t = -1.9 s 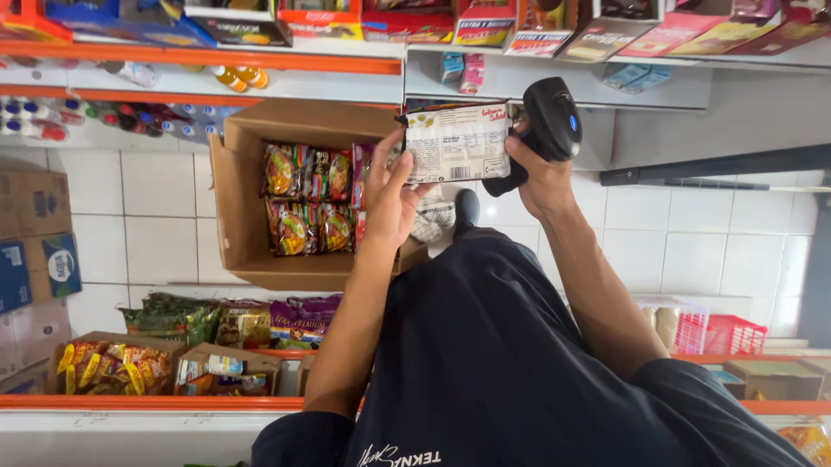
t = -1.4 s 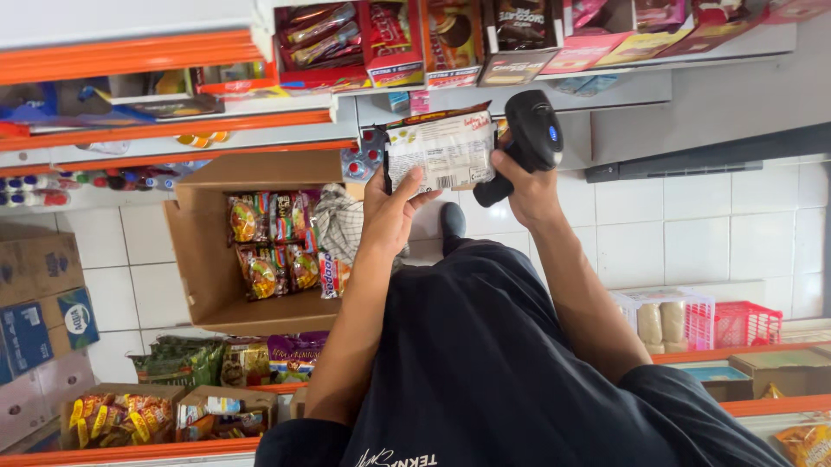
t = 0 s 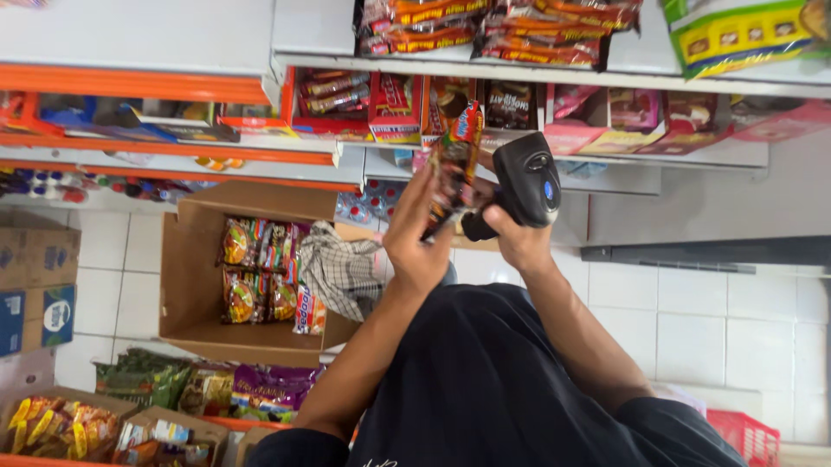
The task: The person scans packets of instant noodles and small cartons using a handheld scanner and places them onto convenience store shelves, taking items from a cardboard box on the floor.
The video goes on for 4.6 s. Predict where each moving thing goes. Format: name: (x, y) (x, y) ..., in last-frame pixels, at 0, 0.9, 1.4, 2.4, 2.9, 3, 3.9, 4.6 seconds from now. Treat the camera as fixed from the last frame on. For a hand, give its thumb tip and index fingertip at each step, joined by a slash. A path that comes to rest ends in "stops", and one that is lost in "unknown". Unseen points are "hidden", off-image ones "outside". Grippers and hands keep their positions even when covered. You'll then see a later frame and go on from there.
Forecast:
black handheld barcode scanner: (527, 180) (790, 59) outside (368, 218) (356, 249) (360, 250) (360, 247) (359, 208)
dark Indomie fried noodle packet: (453, 175) outside outside hidden hidden hidden hidden hidden
dark Indomie fried noodle packet: (243, 297) (243, 297) (243, 297) (243, 297) (243, 297) (243, 297) (251, 285) (233, 252)
left hand: (449, 211)/(429, 174) (565, 38)/outside outside (335, 245)/(326, 232) (335, 285)/(330, 278) (330, 276)/(321, 274) (304, 278)/(291, 277) (314, 270)/(276, 247)
right hand: (483, 210)/(498, 157) (698, 45)/(762, 5) outside (360, 246)/(360, 221) (348, 264)/(348, 254) (352, 266)/(352, 257) (351, 263)/(354, 253) (344, 236)/(348, 212)

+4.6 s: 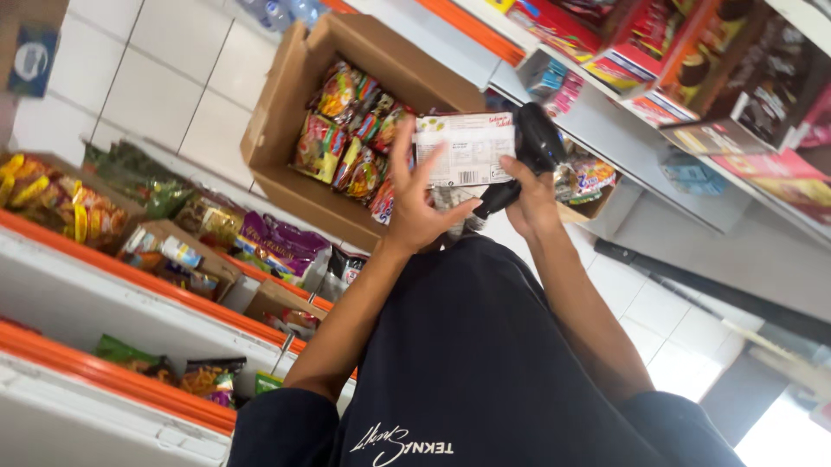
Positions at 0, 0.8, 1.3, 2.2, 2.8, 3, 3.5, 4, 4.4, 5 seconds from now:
black handheld barcode scanner: (538, 137) (634, 174) (599, 189) (647, 189) (738, 213) (807, 229) outside outside outside outside
dark Indomie fried noodle packet: (464, 149) (580, 162) (563, 138) (624, 161) (724, 244) (758, 225) outside outside outside outside
left hand: (472, 194)/(459, 149) (514, 169)/(516, 136) (505, 152)/(500, 121) (551, 190)/(548, 145) (637, 195)/(655, 144) (665, 185)/(683, 142) outside outside outside outside
right hand: (504, 163)/(513, 134) (584, 188)/(607, 168) (567, 203)/(571, 187) (601, 198)/(621, 168) (719, 250)/(693, 200) (764, 237)/(767, 203) outside outside outside (826, 151)/outside

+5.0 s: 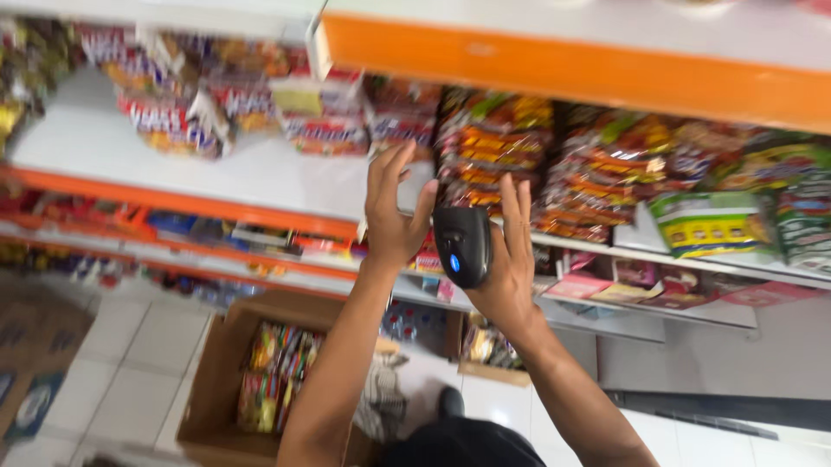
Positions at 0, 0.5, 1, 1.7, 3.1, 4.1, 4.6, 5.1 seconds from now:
black handheld barcode scanner: (462, 245) (363, 356) (364, 354) (366, 347) (392, 302) (405, 293) (396, 297) (399, 301)
dark Indomie fried noodle packet: (269, 348) (269, 348) (269, 348) (266, 327) (314, 326) (317, 323) (322, 326) (315, 315)
left hand: (436, 182)/(411, 144) (340, 384)/(342, 379) (303, 353)/(300, 358) (288, 340)/(290, 341) (331, 350)/(331, 337) (340, 345)/(324, 328) (348, 347)/(330, 327) (340, 341)/(316, 325)
right hand: (455, 248)/(475, 208) (356, 381)/(358, 369) (355, 367)/(356, 365) (356, 361)/(358, 353) (380, 322)/(380, 310) (385, 321)/(389, 307) (383, 332)/(387, 313) (383, 320)/(388, 317)

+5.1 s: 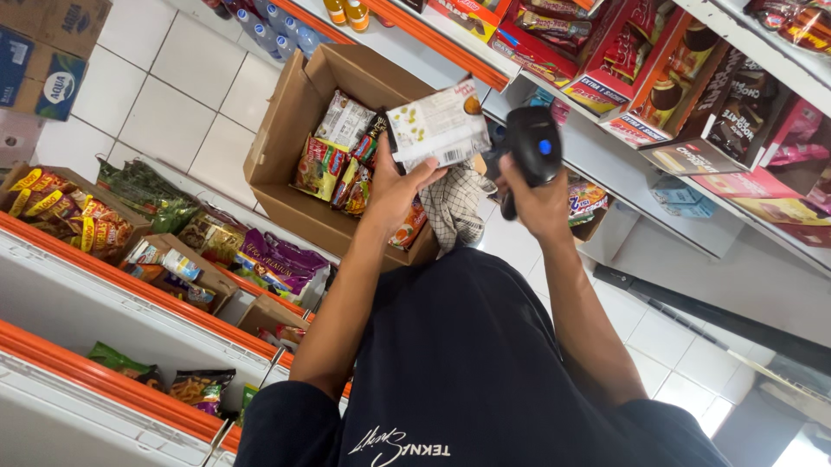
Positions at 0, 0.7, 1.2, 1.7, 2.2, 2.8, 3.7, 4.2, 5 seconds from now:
black handheld barcode scanner: (534, 145) (556, 154) (749, 194) outside outside outside (515, 189) (440, 189) (442, 175)
dark Indomie fried noodle packet: (439, 127) (463, 121) (655, 199) outside outside outside hidden hidden hidden
left hand: (432, 162)/(403, 127) (454, 167)/(431, 121) (603, 229)/(661, 199) outside outside outside (475, 197)/(472, 180) (371, 179)/(357, 167) (374, 181)/(361, 180)
right hand: (501, 162)/(506, 159) (509, 172)/(520, 145) (711, 232)/(700, 179) outside outside outside (493, 213)/(511, 172) (426, 202)/(425, 191) (430, 185)/(422, 184)

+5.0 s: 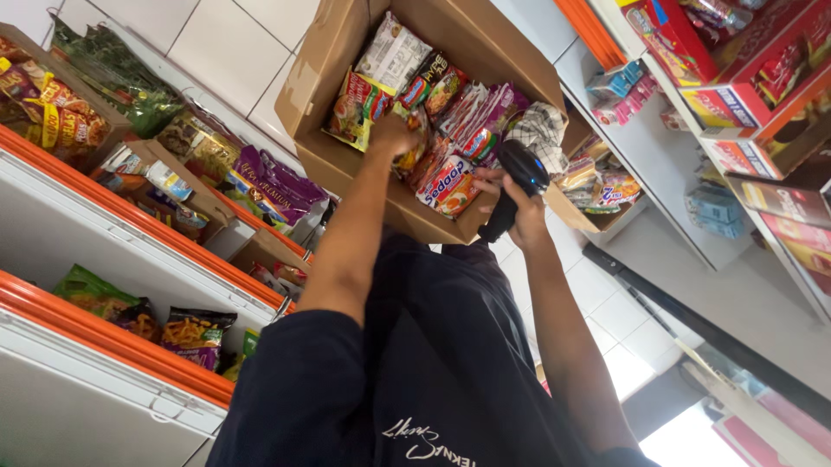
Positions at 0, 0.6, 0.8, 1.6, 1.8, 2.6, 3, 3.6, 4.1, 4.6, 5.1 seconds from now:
black handheld barcode scanner: (522, 167) (526, 160) (531, 162) (599, 179) (621, 187) (788, 254) (790, 274) (734, 280) (827, 308) outside outside
dark Indomie fried noodle packet: (410, 140) (454, 174) (467, 189) (514, 176) (534, 181) (681, 218) (716, 234) (738, 186) (770, 224) outside outside
left hand: (417, 143)/(400, 137) (434, 159)/(444, 162) (455, 174)/(463, 173) (491, 164)/(496, 143) (517, 171)/(521, 148) (657, 235)/(666, 182) (693, 257)/(712, 198) (709, 227)/(713, 157) (732, 261)/(741, 202) outside outside
right hand: (508, 176)/(492, 169) (508, 178)/(501, 165) (500, 185)/(509, 165) (563, 198)/(574, 178) (585, 201)/(592, 183) (714, 250)/(751, 237) (729, 273)/(759, 262) (700, 304)/(700, 282) (776, 315)/(802, 279) outside outside

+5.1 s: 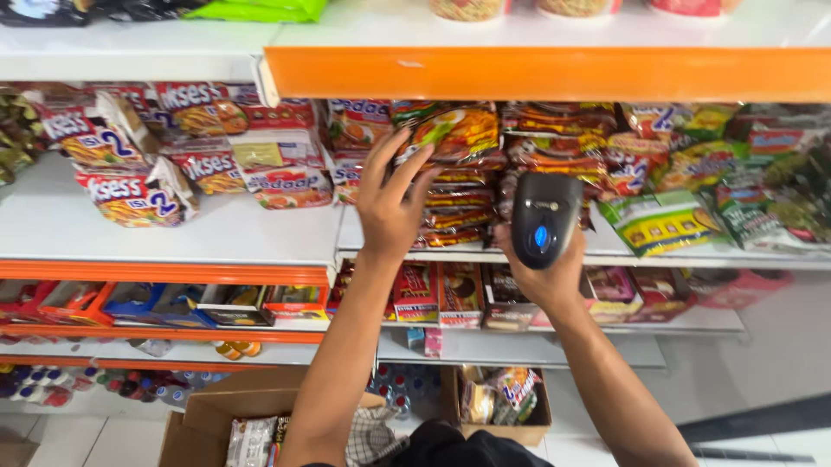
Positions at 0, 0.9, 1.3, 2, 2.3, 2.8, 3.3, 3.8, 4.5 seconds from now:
black handheld barcode scanner: (544, 218) (511, 224) (377, 358) (359, 396) (349, 392) (353, 384) (351, 386) (374, 362) (381, 357)
black and red Hype Abis noodle packet: (285, 396) (285, 396) (285, 396) (285, 396) (294, 388) (246, 399) (287, 423) (292, 420) (310, 408)
left hand: (432, 168)/(429, 145) (415, 175)/(396, 152) (348, 380)/(346, 374) (318, 402)/(296, 411) (324, 392)/(315, 404) (255, 406)/(267, 398) (307, 396)/(333, 385) (322, 433)/(315, 422) (333, 423)/(324, 410)
right hand: (502, 228)/(524, 206) (486, 233)/(511, 197) (363, 383)/(363, 363) (351, 410)/(354, 408) (341, 408)/(345, 404) (347, 400)/(348, 395) (345, 410)/(344, 397) (369, 392)/(371, 379) (375, 392)/(376, 375)

